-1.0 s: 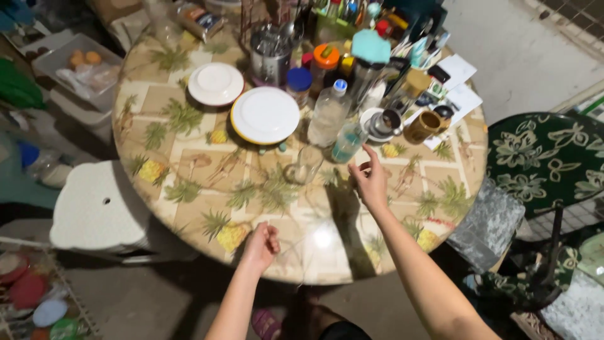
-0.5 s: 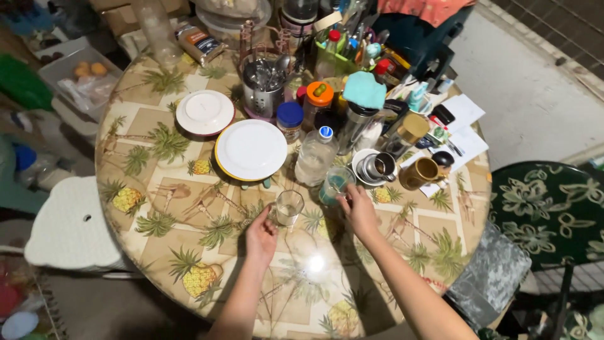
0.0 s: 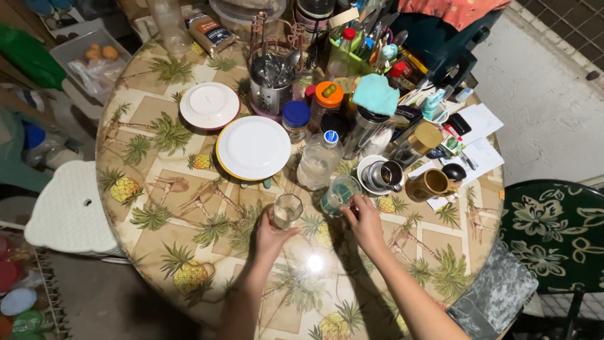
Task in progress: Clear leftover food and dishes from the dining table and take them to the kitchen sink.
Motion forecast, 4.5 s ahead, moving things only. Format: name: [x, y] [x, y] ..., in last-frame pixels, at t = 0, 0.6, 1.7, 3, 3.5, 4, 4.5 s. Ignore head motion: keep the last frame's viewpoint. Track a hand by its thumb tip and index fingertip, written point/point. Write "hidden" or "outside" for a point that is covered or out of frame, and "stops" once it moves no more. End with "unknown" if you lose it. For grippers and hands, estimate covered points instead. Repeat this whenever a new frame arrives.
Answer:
clear drinking glass: [285, 212] [282, 219] outside outside hidden hidden hidden
teal patterned mug: [339, 195] [328, 207] outside outside hidden hidden hidden
left hand: [297, 231]/[279, 208] [297, 229]/[274, 214] outside outside unknown
right hand: [341, 208]/[351, 205] [333, 220]/[342, 216] outside outside unknown

